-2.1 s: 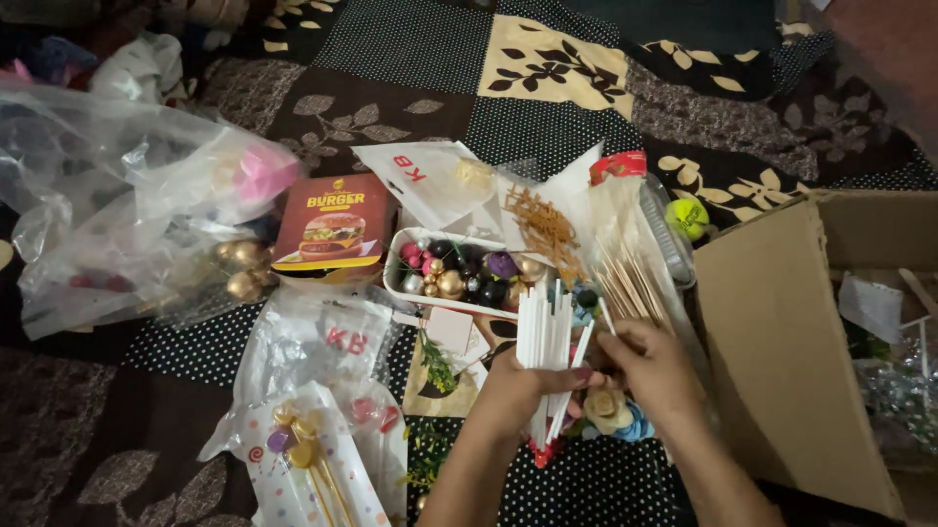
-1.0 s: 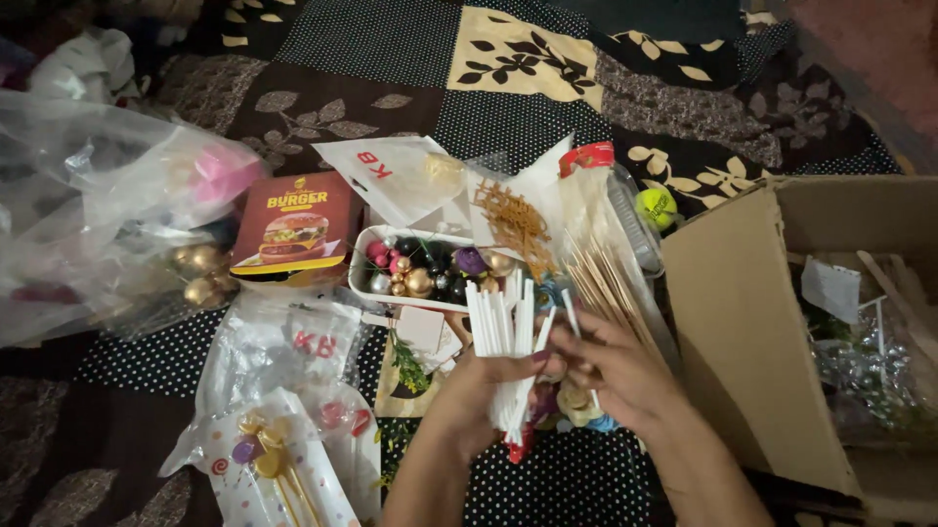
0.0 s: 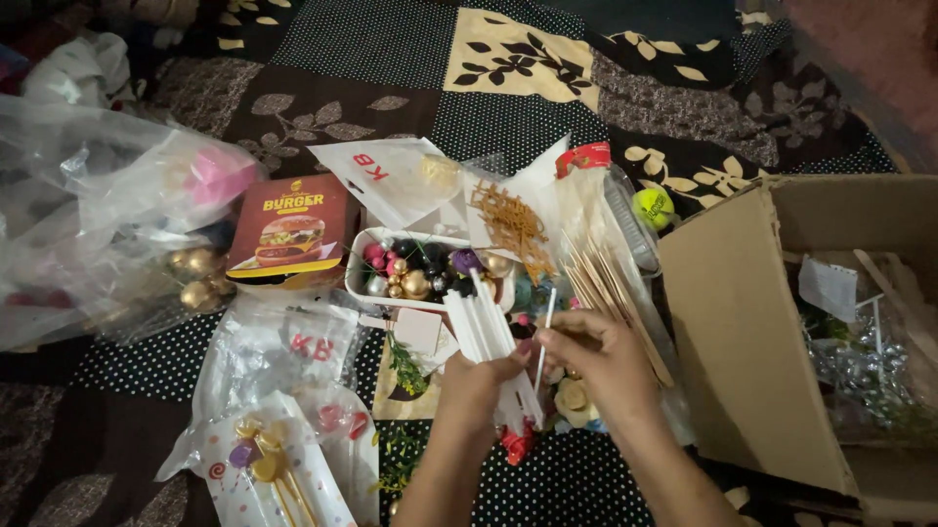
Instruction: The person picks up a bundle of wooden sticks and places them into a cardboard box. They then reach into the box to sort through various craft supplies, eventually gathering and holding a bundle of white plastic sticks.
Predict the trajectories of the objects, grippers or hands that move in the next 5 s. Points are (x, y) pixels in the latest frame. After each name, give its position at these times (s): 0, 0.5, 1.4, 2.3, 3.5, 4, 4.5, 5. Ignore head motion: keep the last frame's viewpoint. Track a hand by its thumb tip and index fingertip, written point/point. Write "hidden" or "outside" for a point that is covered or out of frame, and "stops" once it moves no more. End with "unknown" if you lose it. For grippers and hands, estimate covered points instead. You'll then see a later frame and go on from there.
bundle of white plastic sticks: (491, 351) (546, 389) (484, 343) (523, 344) (577, 345) (685, 293) outside (902, 303)
left hand: (521, 359)/(520, 335) (580, 402)/(579, 391) (534, 336)/(532, 329) (538, 358)/(517, 321) (569, 375)/(552, 370) (662, 369)/(625, 319) (838, 239)/(838, 279) (916, 340)/(910, 313)
right hand: (548, 337)/(543, 326) (561, 317)/(542, 282) (566, 334)/(496, 328) (545, 329)/(544, 285) (531, 340)/(517, 325) (640, 276)/(643, 289) outside (911, 261)/(889, 236)

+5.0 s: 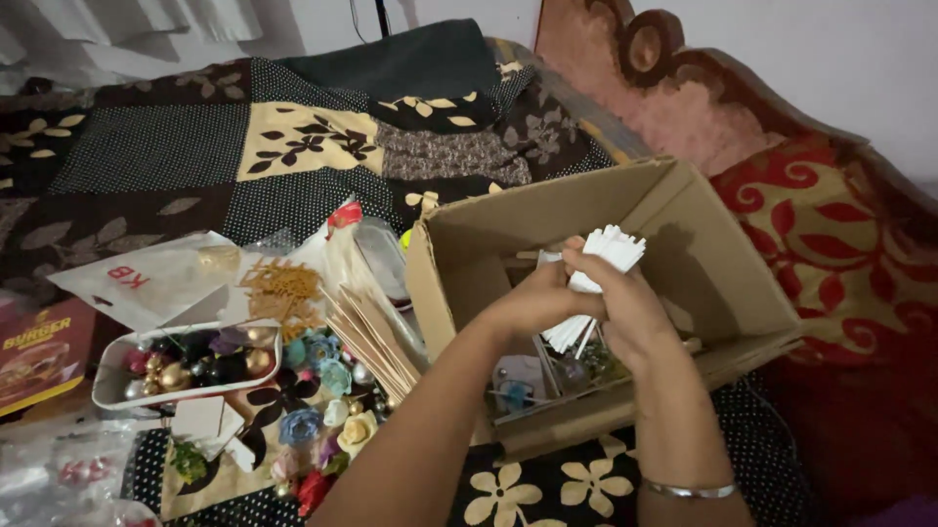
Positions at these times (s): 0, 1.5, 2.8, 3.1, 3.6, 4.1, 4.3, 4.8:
bundle of white plastic sticks: (592, 288) (486, 273) (489, 278) (487, 283) (492, 286) (477, 267) (480, 263) (501, 267)
single white plastic stick: hidden hidden hidden (549, 288) (519, 297) hidden hidden hidden
left hand: (602, 314)/(610, 292) (516, 269)/(510, 260) (526, 272)/(519, 266) (517, 269)/(522, 266) (518, 266)/(522, 269) (503, 255)/(508, 247) (500, 253)/(509, 245) (519, 258)/(524, 249)
right hand: (577, 258)/(572, 241) (519, 345)/(506, 345) (538, 299)/(536, 294) (549, 281)/(546, 276) (521, 286)/(528, 268) (519, 294)/(524, 296) (531, 272)/(529, 274) (549, 348)/(554, 334)

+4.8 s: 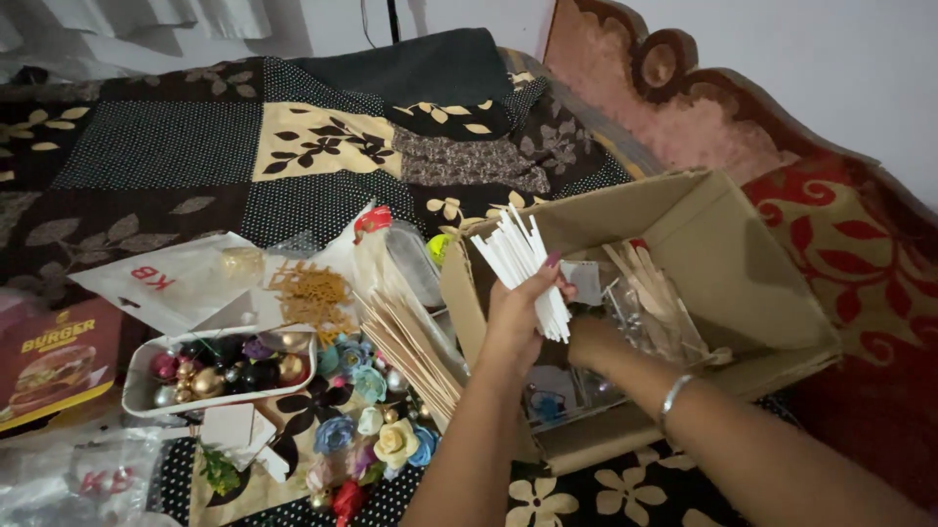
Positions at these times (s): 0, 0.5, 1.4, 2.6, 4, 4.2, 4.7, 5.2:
bundle of white plastic sticks: (531, 275) (550, 276) (543, 278) (534, 298) (511, 283) (516, 283) (526, 282) (540, 285)
small bunch of white plastic sticks: hidden hidden (625, 286) (567, 297) hidden hidden hidden hidden
left hand: (550, 267)/(554, 258) (574, 275)/(579, 264) (568, 275)/(571, 265) (560, 294)/(552, 295) (536, 262)/(526, 266) (540, 264)/(530, 268) (556, 282)/(553, 275) (566, 284)/(562, 275)
right hand: (563, 355)/(567, 341) (581, 383)/(579, 358) (613, 321)/(617, 298) (574, 318)/(564, 327) (591, 332)/(588, 355) (592, 310)/(587, 333) (582, 308)/(570, 336) (567, 360)/(564, 346)

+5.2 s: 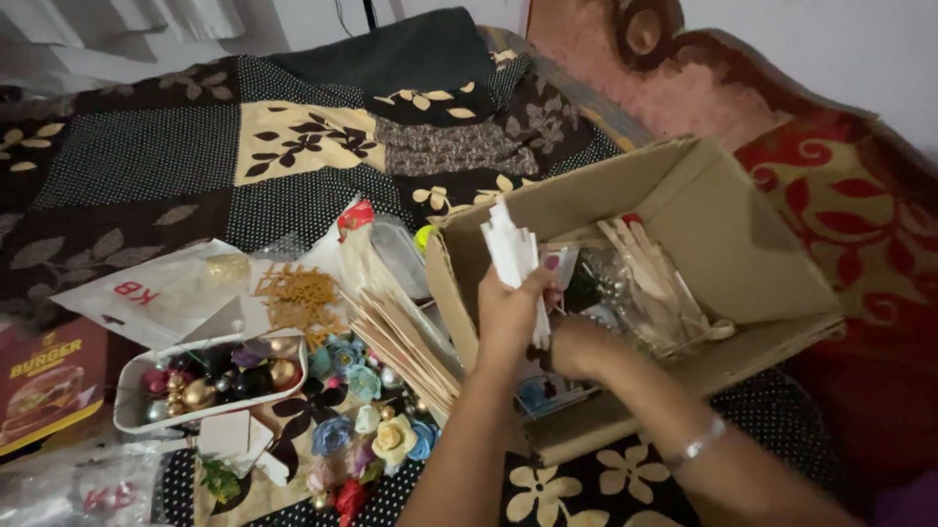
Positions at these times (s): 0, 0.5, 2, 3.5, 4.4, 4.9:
bundle of white plastic sticks: (519, 274) (536, 278) (503, 283) (495, 268) (520, 275) (506, 281)
small packet with blue decoration: (535, 391) hidden (546, 285) hidden hidden hidden
left hand: (545, 271)/(541, 262) (563, 268)/(552, 266) (532, 281)/(514, 282) (524, 261)/(485, 241) (550, 273)/(547, 267) (533, 271)/(536, 268)
right hand: (556, 347)/(553, 333) (559, 392)/(553, 384) (537, 302)/(533, 299) (564, 279)/(544, 294) (565, 285)/(547, 290) (562, 331)/(559, 337)

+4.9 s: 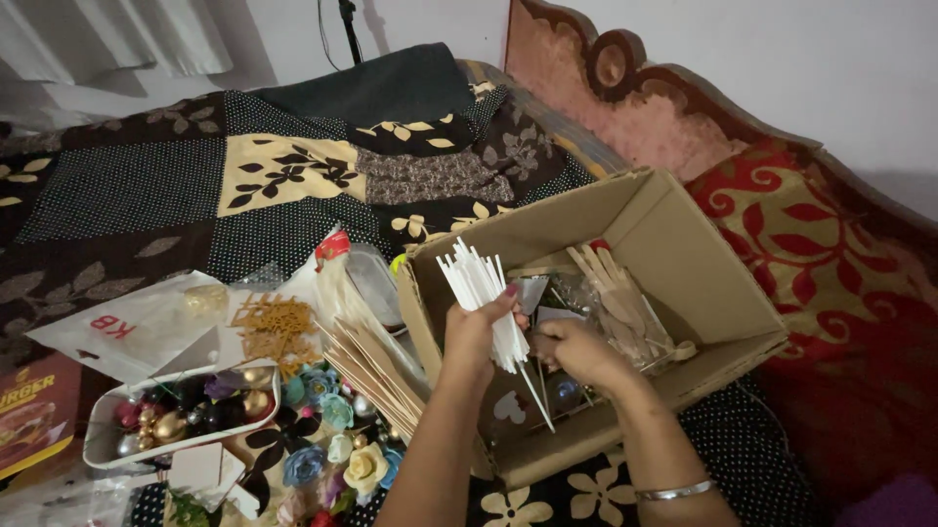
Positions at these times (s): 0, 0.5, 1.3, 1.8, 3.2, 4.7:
bundle of white plastic sticks: (488, 305) (482, 301) (477, 298) (483, 306) (482, 307) (492, 326)
left hand: (513, 295)/(517, 290) (503, 295)/(506, 283) (498, 286)/(497, 283) (501, 296)/(506, 285) (500, 298)/(504, 292) (514, 312)/(520, 309)
right hand: (546, 351)/(543, 357) (527, 383)/(524, 384) (528, 349)/(526, 354) (546, 300)/(540, 311) (538, 318)/(528, 321) (594, 318)/(588, 315)

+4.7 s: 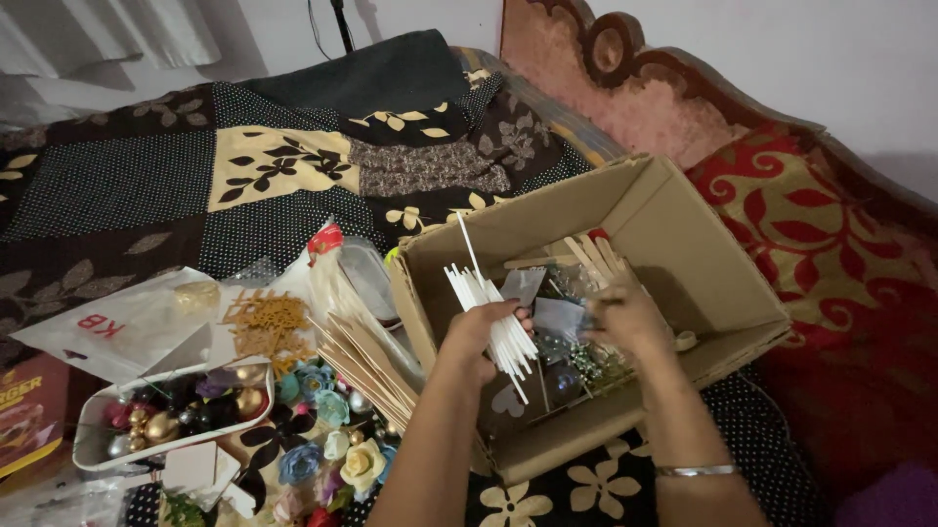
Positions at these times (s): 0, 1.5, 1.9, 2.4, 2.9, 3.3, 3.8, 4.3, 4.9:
bundle of white plastic sticks: (491, 319) (470, 295) (476, 295) (479, 293) (485, 290) (489, 290) (482, 289) stops
left hand: (513, 304)/(519, 301) (491, 283)/(487, 279) (500, 279)/(497, 276) (514, 278)/(501, 288) (517, 277)/(504, 279) (519, 278)/(507, 279) (515, 275)/(499, 278) stops
right hand: (594, 309)/(588, 306) (523, 384)/(523, 372) (516, 352)/(507, 324) (505, 353)/(500, 332) (489, 338)/(485, 324) (493, 334)/(478, 348) (491, 315)/(472, 330) (477, 330)/(473, 302) (497, 321)/(503, 311)

